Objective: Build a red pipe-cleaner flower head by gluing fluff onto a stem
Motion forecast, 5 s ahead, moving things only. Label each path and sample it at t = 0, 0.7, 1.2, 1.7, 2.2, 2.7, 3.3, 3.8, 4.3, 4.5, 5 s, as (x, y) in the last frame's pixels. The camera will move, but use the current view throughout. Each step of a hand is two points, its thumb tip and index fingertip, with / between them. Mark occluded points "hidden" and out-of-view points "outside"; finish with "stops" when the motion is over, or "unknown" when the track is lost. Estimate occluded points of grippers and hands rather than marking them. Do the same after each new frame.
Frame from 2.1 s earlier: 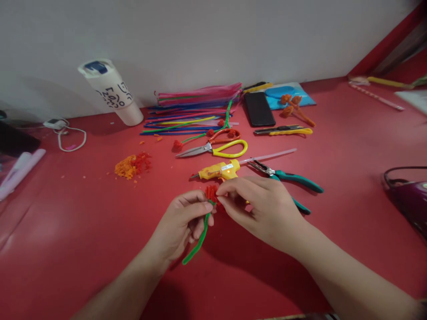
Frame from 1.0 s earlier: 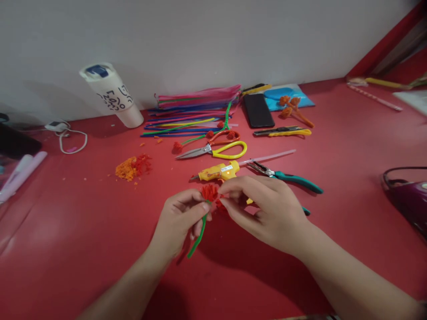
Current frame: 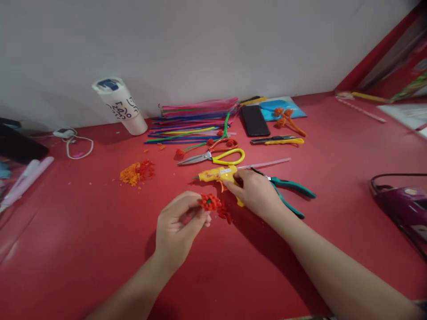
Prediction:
red pipe-cleaner flower with green stem: (209, 205) (195, 205) (187, 203) (187, 204) (187, 203) (187, 202) (185, 198) (197, 205) (200, 215) stops
yellow hot glue gun: (223, 176) (247, 172) (228, 201) (227, 203) (231, 204) (233, 204) (238, 175) (220, 176) stops
left hand: (207, 206)/(211, 212) (195, 191)/(195, 198) (185, 187)/(184, 199) (186, 188)/(184, 200) (185, 187)/(184, 198) (185, 187)/(185, 198) (182, 183)/(184, 190) (200, 192)/(203, 200) (203, 200)/(206, 206) (203, 201)/(207, 206) (202, 203)/(205, 210)
right hand: (226, 180)/(237, 187) (237, 187)/(235, 195) (221, 209)/(230, 222) (218, 211)/(235, 224) (219, 213)/(230, 225) (218, 212)/(227, 225) (228, 193)/(229, 194) (219, 185)/(230, 191) (223, 215)/(224, 218) (221, 211)/(222, 215) (220, 214)/(220, 211)

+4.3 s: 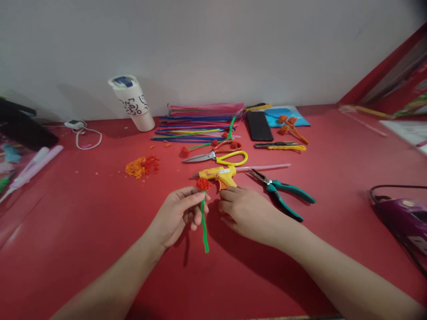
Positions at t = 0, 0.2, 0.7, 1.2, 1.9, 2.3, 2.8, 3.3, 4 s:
red pipe-cleaner flower with green stem: (203, 208) (203, 210) (203, 210) (201, 212) (207, 219) stops
left hand: (206, 194)/(209, 200) (206, 195)/(209, 201) (205, 197)/(208, 203) (207, 198)/(209, 205) (213, 207)/(213, 214) (213, 209)/(213, 216) (214, 209)/(213, 216) (212, 208)/(208, 218) (210, 208)/(205, 218)
right hand: (224, 212)/(224, 215) (222, 208)/(222, 213) (222, 208)/(222, 205) (220, 203)/(219, 191) (225, 193)/(225, 202) (222, 196)/(222, 204) (223, 198)/(221, 206) (222, 197)/(220, 204) (226, 197)/(218, 201)

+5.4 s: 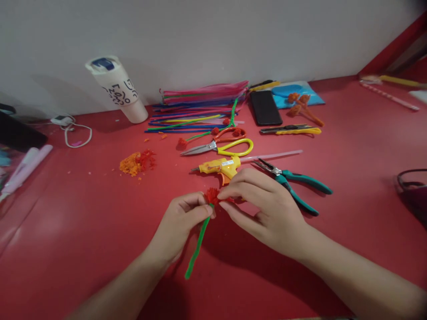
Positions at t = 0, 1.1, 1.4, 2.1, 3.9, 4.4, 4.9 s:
red pipe-cleaner flower with green stem: (206, 223) (210, 214) (208, 216) (203, 215) (190, 196) (190, 196) (186, 193)
yellow hot glue gun: (223, 166) (223, 166) (223, 166) (247, 147) hidden (247, 192) (241, 181)
left hand: (212, 209)/(210, 218) (211, 207)/(212, 217) (209, 199)/(210, 210) (207, 198)/(209, 197) (189, 183)/(190, 189) (187, 184)/(189, 190) (183, 179)/(185, 186)
right hand: (226, 201)/(220, 204) (229, 205)/(222, 210) (236, 173)/(243, 179) (238, 164)/(243, 163) unknown

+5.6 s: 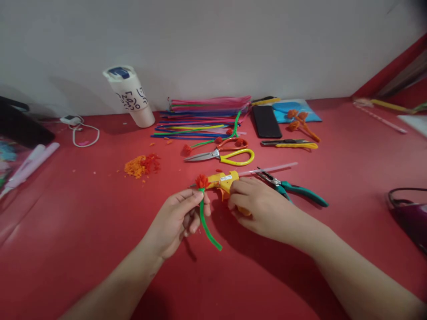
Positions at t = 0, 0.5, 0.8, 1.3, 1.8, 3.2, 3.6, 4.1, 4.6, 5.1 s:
red pipe-cleaner flower with green stem: (202, 210) (204, 215) (206, 222) (210, 228) (209, 228) (212, 205) (212, 218) (212, 221) (211, 219) (212, 216)
small red pipe-cleaner piece: hidden (226, 202) (222, 194) (225, 198) (223, 200) (227, 205) (227, 216) (228, 220) (225, 218) (225, 217)
left hand: (204, 193)/(207, 207) (207, 198)/(210, 210) (210, 203)/(214, 215) (215, 209)/(219, 221) (217, 209)/(218, 222) (204, 208)/(208, 224) (207, 219)/(215, 224) (208, 222)/(218, 225) (206, 221)/(213, 231) (206, 216)/(211, 230)
right hand: (237, 207)/(235, 210) (235, 205)/(230, 209) (233, 197)/(225, 200) (233, 199)/(230, 205) (230, 201)/(228, 206) (236, 207)/(237, 215) (233, 217)/(232, 227) (234, 223)/(234, 233) (231, 220)/(232, 231) (231, 218)/(232, 228)

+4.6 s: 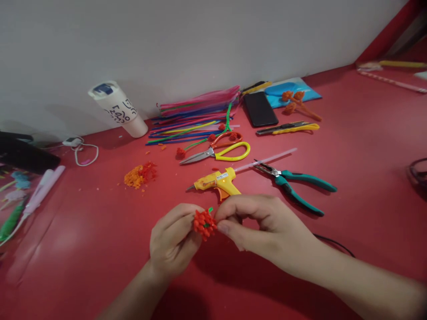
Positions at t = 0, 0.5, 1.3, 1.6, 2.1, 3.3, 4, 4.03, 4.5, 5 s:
red pipe-cleaner flower with green stem: (205, 223) (205, 220) (204, 217) (206, 230) (210, 236) (193, 216) (182, 207) stops
yellow hot glue gun: (219, 180) (219, 180) (219, 180) (219, 180) (219, 180) (230, 161) (242, 209) (240, 210) (230, 209) (229, 208)
left hand: (200, 226)/(207, 236) (199, 221)/(205, 236) (199, 216)/(206, 228) (207, 210)/(209, 224) (212, 216)/(215, 228) (195, 200)/(198, 207) (181, 195)/(180, 202) stops
right hand: (221, 224)/(222, 236) (220, 222)/(223, 232) (220, 217)/(224, 228) (224, 208)/(215, 203) (221, 206)/(219, 213) (230, 174)/(235, 174) (221, 218)/(227, 225) (221, 218)/(227, 228) (217, 217)/(231, 228) (217, 216)/(221, 220)

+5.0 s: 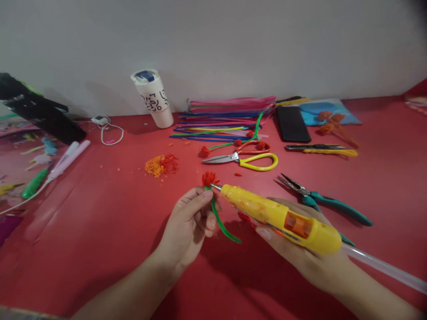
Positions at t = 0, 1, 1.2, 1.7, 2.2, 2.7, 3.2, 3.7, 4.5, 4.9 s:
red pipe-cleaner flower with green stem: (213, 206) (213, 205) (210, 201) (215, 207) (220, 210) (221, 211) (225, 218) (235, 230) (238, 235) (238, 231)
yellow hot glue gun: (282, 219) (272, 219) (270, 219) (256, 186) (255, 182) stops
left hand: (214, 191)/(213, 201) (213, 191)/(212, 201) (211, 189)/(209, 197) (215, 194)/(217, 201) (222, 198)/(222, 204) (223, 198)/(224, 205) (228, 203)/(229, 211) (238, 212)/(240, 223) (243, 218)/(241, 227) (242, 217)/(241, 228)

